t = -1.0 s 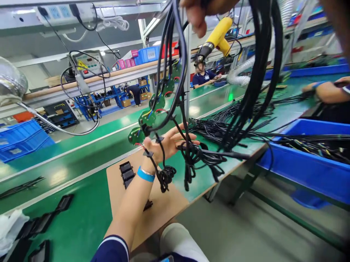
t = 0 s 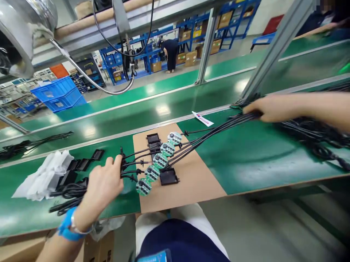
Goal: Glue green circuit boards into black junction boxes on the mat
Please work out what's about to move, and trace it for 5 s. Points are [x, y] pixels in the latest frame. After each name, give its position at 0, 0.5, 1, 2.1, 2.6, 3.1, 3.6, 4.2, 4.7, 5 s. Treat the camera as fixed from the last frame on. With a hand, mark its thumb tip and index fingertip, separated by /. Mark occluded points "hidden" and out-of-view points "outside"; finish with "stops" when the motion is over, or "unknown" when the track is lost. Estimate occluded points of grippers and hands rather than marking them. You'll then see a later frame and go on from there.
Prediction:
round green circuit board with black cables: [174, 139] [178, 148] [180, 137] [154, 134] stops
round green circuit board with black cables: [167, 149] [170, 154] [170, 154] [170, 154] [174, 152] [157, 142] stops
round green circuit board with black cables: [160, 160] [166, 162] [166, 162] [166, 162] [166, 162] [166, 162] [168, 166] [164, 151] [160, 152] [160, 149]
round green circuit board with black cables: [153, 172] [163, 172] stops
round green circuit board with black cables: [144, 186] [161, 186] stops
left hand: [116, 174]/[119, 158] [145, 184]/[141, 163] [138, 166]/[140, 164] [138, 158]/[140, 157] [144, 166]/[146, 166] [132, 152]/[133, 154] [155, 183]/[153, 181] [144, 161]/[143, 167] [144, 157]/[141, 160] [147, 166]/[147, 164]

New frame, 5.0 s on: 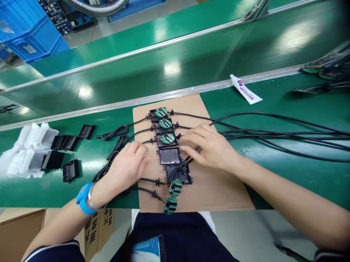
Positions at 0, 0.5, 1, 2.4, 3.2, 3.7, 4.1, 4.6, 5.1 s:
round green circuit board with black cables: [176, 187] [176, 198] [173, 167] [167, 155] stops
round green circuit board with black cables: [170, 205] [170, 205] [170, 205] [175, 191] [168, 180] [174, 174] [175, 172] [175, 174] [171, 174]
left hand: [147, 158]/[147, 154] [165, 197]/[165, 187] [153, 165]/[157, 159] [158, 186]/[173, 177] [151, 182]/[151, 176] [157, 175]/[156, 173] [161, 174]/[157, 173] [124, 181]/[124, 174] [112, 172]/[117, 169]
right hand: [181, 149]/[178, 145] [175, 198]/[182, 196] [182, 171]/[187, 163] [214, 164]/[208, 170] [209, 167]/[204, 169] [216, 167]/[213, 170] [216, 167]/[217, 172] [201, 169]/[207, 175] [213, 125]/[214, 130]

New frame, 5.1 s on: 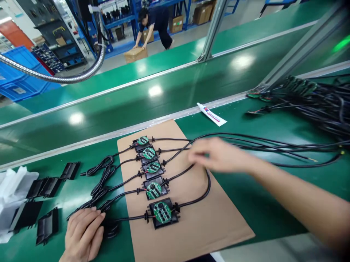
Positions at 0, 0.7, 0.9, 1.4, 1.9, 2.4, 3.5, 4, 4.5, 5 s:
white glue tube: [212, 115] [166, 142] [154, 143] [161, 151] [153, 154] [154, 157] [154, 161] [160, 162] [175, 131] [160, 126]
left hand: [98, 222]/[104, 218] [172, 179]/[173, 182] [159, 178]/[162, 188] [160, 182]/[165, 187] [157, 180]/[156, 178] [163, 184]/[159, 182] [164, 181]/[163, 178] [165, 183]/[163, 177] [166, 214]/[168, 194] [146, 197]/[147, 185]
right hand: [192, 155]/[195, 159] [166, 148]/[163, 153] [158, 180]/[161, 182] [161, 182]/[160, 188] [163, 187]/[162, 182] [162, 178]/[168, 175] [161, 178]/[165, 178] [165, 179]/[165, 178] [159, 141]/[162, 143] [141, 129]/[148, 132]

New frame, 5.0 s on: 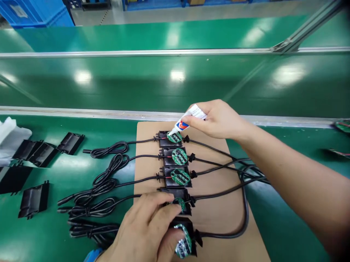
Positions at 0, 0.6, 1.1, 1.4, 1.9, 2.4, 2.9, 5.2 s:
white glue tube: [189, 119] [194, 122] [201, 122] [197, 119] [211, 131] [204, 143] [213, 147] [207, 163]
left hand: [174, 224]/[179, 207] [172, 221]/[177, 202] [172, 218]/[179, 202] [172, 216]/[178, 199] [177, 217]/[183, 196] [178, 216]/[184, 197] [180, 219]/[186, 197] [189, 225]/[191, 199]
right hand: [183, 119]/[188, 125] [187, 122]/[195, 129] [194, 123]/[202, 129] [191, 120]/[197, 125] [201, 131]/[204, 138] [197, 145]/[199, 148] [206, 147]/[207, 151] [199, 162]/[202, 164]

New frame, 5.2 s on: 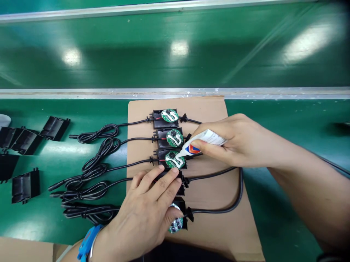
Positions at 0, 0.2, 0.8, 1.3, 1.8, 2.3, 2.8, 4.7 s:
white glue tube: [201, 144] [200, 156] [194, 198] [197, 206] [205, 200] [221, 210] [201, 212] [245, 225]
left hand: [178, 206]/[182, 181] [162, 204]/[172, 185] [138, 212]/[158, 212] [139, 211]/[160, 210] [139, 209]/[159, 211] [150, 219]/[161, 215] [174, 229]/[163, 213] outside

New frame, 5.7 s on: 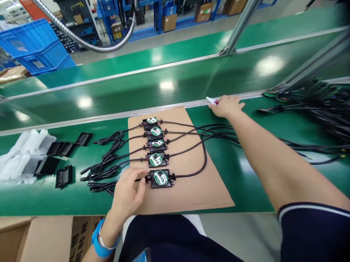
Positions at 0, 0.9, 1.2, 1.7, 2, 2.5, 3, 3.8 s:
left hand: [141, 180]/[146, 173] [148, 182]/[149, 178] [151, 176]/[152, 174] [150, 178]/[152, 175] [146, 178]/[149, 176] [143, 181]/[146, 185] [155, 183]/[161, 182] [154, 184]/[166, 178]

